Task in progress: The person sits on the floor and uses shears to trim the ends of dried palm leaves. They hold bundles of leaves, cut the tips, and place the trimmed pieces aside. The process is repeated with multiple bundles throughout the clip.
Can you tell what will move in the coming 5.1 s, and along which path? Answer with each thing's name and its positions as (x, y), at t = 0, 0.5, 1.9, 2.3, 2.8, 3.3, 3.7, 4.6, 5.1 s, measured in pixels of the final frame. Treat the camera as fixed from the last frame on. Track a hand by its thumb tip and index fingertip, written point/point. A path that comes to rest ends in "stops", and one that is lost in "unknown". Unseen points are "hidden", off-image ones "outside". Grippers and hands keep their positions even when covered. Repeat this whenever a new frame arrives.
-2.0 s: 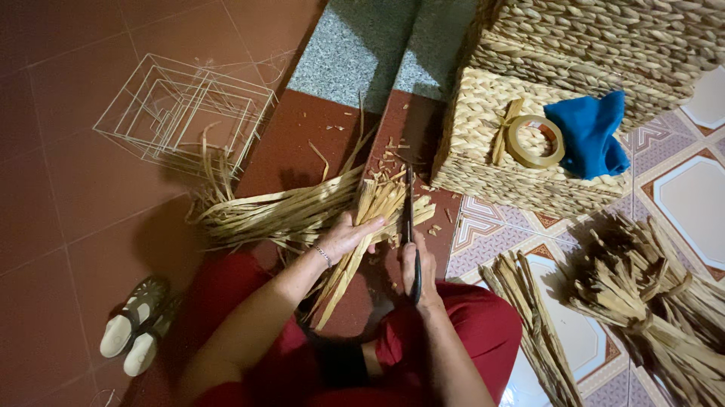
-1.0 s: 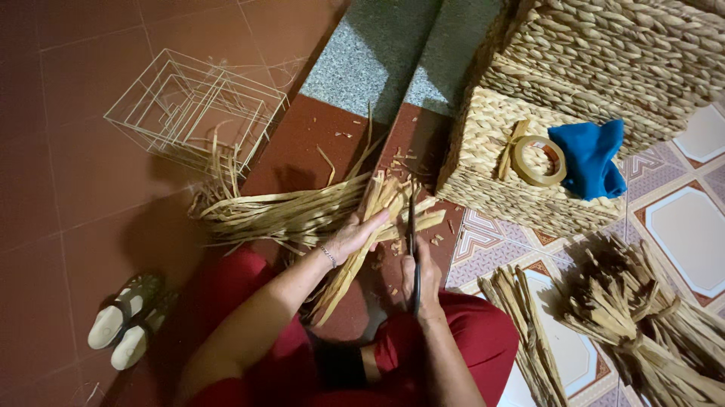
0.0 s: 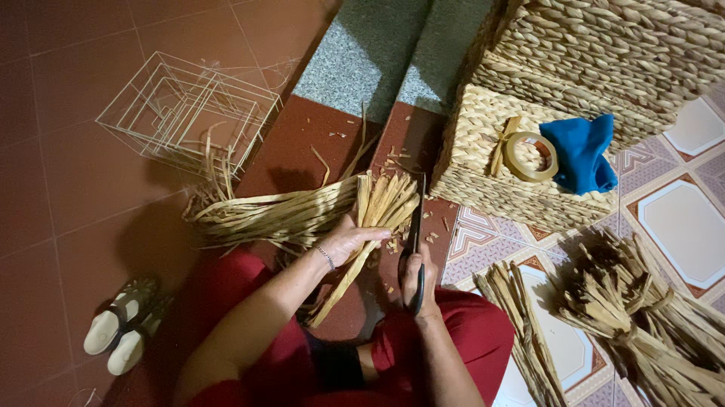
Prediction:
black-handled shears: (416, 246) (402, 249) (400, 250) (403, 249) (415, 249) (422, 249) (403, 250) stops
left hand: (388, 235)/(388, 219) (386, 228)/(373, 223) (380, 215)/(380, 236) (384, 227)/(376, 221) (386, 232)/(381, 225) (387, 236)/(380, 228) (387, 231)/(381, 223) (384, 228)/(380, 221) (390, 238)/(389, 229)
right hand: (418, 252)/(405, 244) (407, 257)/(393, 245) (406, 256)/(390, 246) (408, 256)/(392, 253) (421, 257)/(406, 240) (429, 254)/(411, 246) (405, 260)/(395, 251) (405, 260)/(408, 243) (400, 261)/(408, 244)

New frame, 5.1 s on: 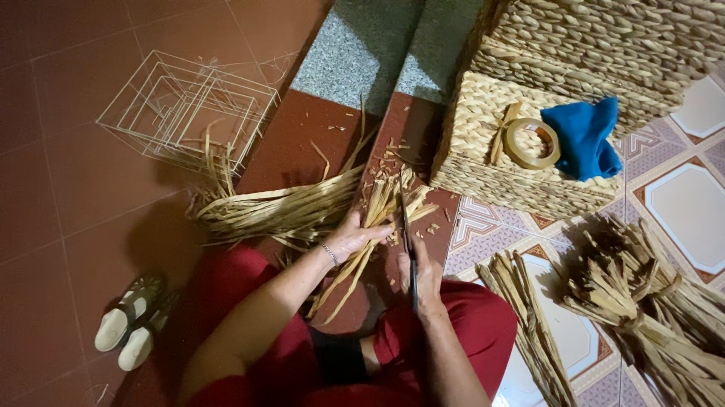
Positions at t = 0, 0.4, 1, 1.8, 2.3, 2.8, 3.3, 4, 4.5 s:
black-handled shears: (407, 241) (420, 242) (407, 243) (409, 246) (413, 247) (406, 249) (405, 248) (432, 243) (406, 249)
bundle of dried palm leaves: (364, 240) (368, 242) (366, 241) (367, 244) (366, 247) (365, 250) (366, 250) (372, 256) (364, 246)
left hand: (391, 230)/(390, 221) (396, 234)/(395, 226) (381, 209)/(385, 211) (390, 216)/(391, 222) (388, 221)/(374, 219) (384, 237)/(378, 239) (384, 236)/(380, 239) (397, 269)/(384, 206) (389, 247)/(385, 240)
right hand: (402, 253)/(410, 236) (421, 251)/(408, 245) (411, 255)/(399, 242) (411, 251)/(402, 258) (410, 257)/(413, 235) (398, 262)/(407, 239) (402, 255)/(404, 249) (415, 239)/(410, 247) (403, 260)/(418, 236)

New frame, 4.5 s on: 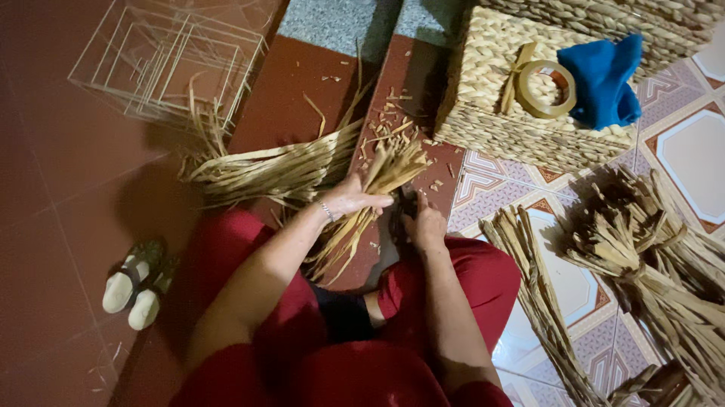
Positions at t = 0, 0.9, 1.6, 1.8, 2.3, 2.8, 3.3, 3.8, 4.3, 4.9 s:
black-handled shears: (407, 206) (409, 211) (409, 211) (409, 211) (409, 211) (409, 211) (409, 211) (405, 200) (409, 197) (432, 212)
bundle of dried palm leaves: (364, 203) (385, 215) (439, 120) (405, 102) (318, 106) (406, 190) (391, 173) (368, 154) (353, 142) (343, 143)
left hand: (389, 204)/(385, 196) (409, 216)/(406, 186) (504, 81)/(475, 36) outside (201, 29)/(212, 32) (343, 149)/(312, 97) (400, 186)/(404, 164) (381, 154)/(379, 162) (364, 142)/(359, 147) (354, 145)/(351, 149)
right hand: (403, 217)/(419, 192) (424, 152)/(410, 129) (371, 180)/(387, 127) (368, 178)/(369, 161) (452, 170)/(464, 159) (439, 191)/(444, 186) (484, 163)/(503, 135) (406, 224)/(418, 205) (400, 206)/(420, 196) (447, 213)/(415, 202)

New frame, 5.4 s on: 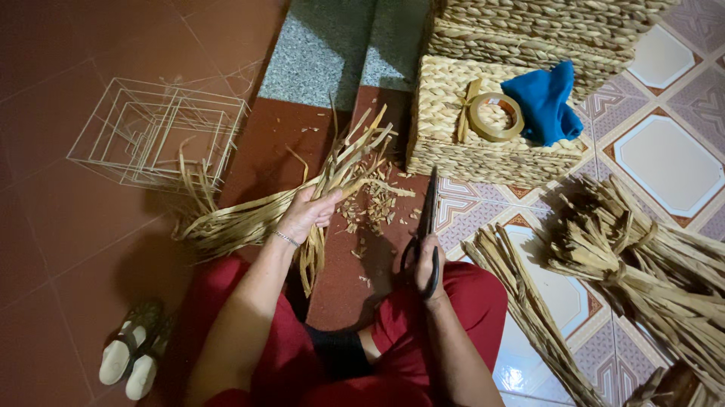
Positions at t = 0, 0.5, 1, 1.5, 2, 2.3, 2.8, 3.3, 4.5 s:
bundle of dried palm leaves: (328, 192) (332, 197) (335, 199) (335, 207) (339, 217) (340, 216) stops
left hand: (340, 194)/(338, 196) (349, 205)/(347, 204) (349, 204)/(344, 207) (348, 208)/(347, 213) (351, 223)/(341, 224) (355, 223)/(352, 226) (356, 222)/(356, 217) (354, 218)/(353, 218) (352, 206)/(348, 221)
right hand: (429, 238)/(412, 237) (410, 242)/(420, 222) (428, 236)/(402, 231) (432, 234)/(403, 226) (432, 236)/(413, 237) (439, 236)/(420, 228) (420, 241)/(421, 221) (435, 237)/(418, 232) (441, 237)/(418, 229)

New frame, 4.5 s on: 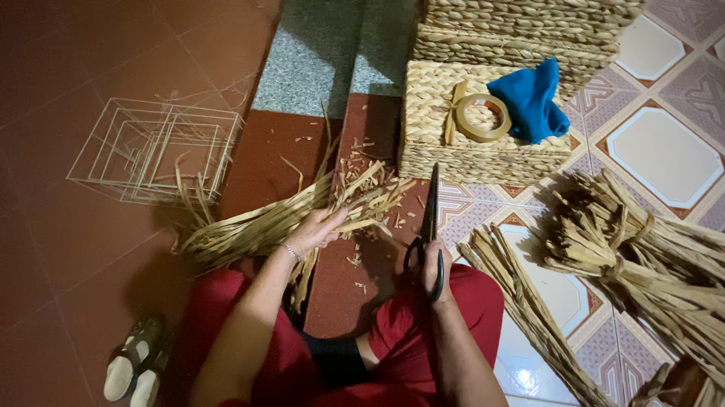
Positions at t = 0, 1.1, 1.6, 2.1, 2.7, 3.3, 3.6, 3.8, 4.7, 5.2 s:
black-handled shears: (431, 235) (404, 242) (400, 241) (431, 231) (410, 235) (424, 235) (421, 234) (425, 234) (372, 238) (375, 255)
bundle of dried palm leaves: (334, 217) (332, 223) (340, 226) (315, 201) (315, 204) (315, 208) (316, 210) (317, 210) (324, 191) (392, 272)
left hand: (346, 212)/(343, 227) (354, 214)/(353, 220) (362, 223)/(360, 226) (322, 196)/(332, 194) (321, 202)/(325, 209) (321, 204)/(329, 212) (323, 206)/(330, 214) (326, 205)/(329, 214) (343, 193)/(340, 177) (407, 286)/(402, 256)
right hand: (436, 238)/(414, 232) (398, 251)/(408, 230) (396, 245)/(401, 234) (438, 233)/(417, 231) (420, 235)/(401, 242) (442, 234)/(410, 221) (438, 233)/(407, 223) (434, 233)/(407, 230) (376, 259)/(387, 241) (349, 285)/(357, 262)

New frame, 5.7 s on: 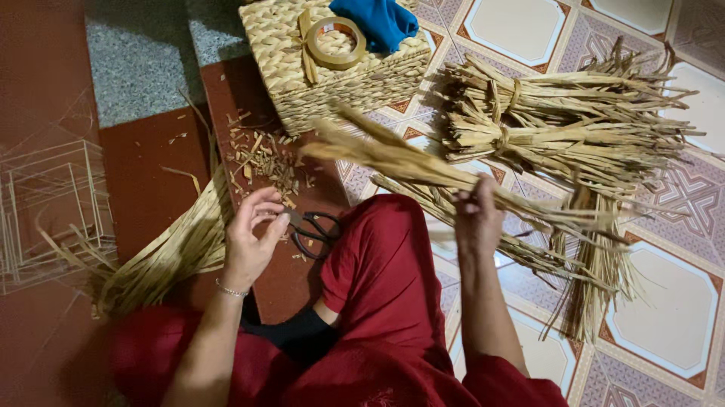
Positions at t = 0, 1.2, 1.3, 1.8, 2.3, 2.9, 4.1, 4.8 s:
black-handled shears: (305, 226) (305, 226) (305, 226) (305, 226) (305, 226) (305, 226) (305, 226) (299, 211)
bundle of dried palm leaves: hidden hidden hidden (192, 225) (201, 221) (205, 188) (266, 216) (234, 204)
left hand: (287, 217)/(272, 189) (167, 181)/(156, 176) (174, 182)/(162, 177) (214, 213)/(201, 208) (226, 221)/(206, 205) (223, 174)/(214, 175) (279, 199)/(283, 201) (247, 185)/(247, 185)
right hand: (486, 181)/(476, 178) (484, 210)/(482, 222) (460, 198)/(457, 207) (317, 215)/(324, 209) (313, 223)/(316, 216) (301, 206)/(303, 201) (306, 211)/(313, 193) (319, 226)/(322, 200)

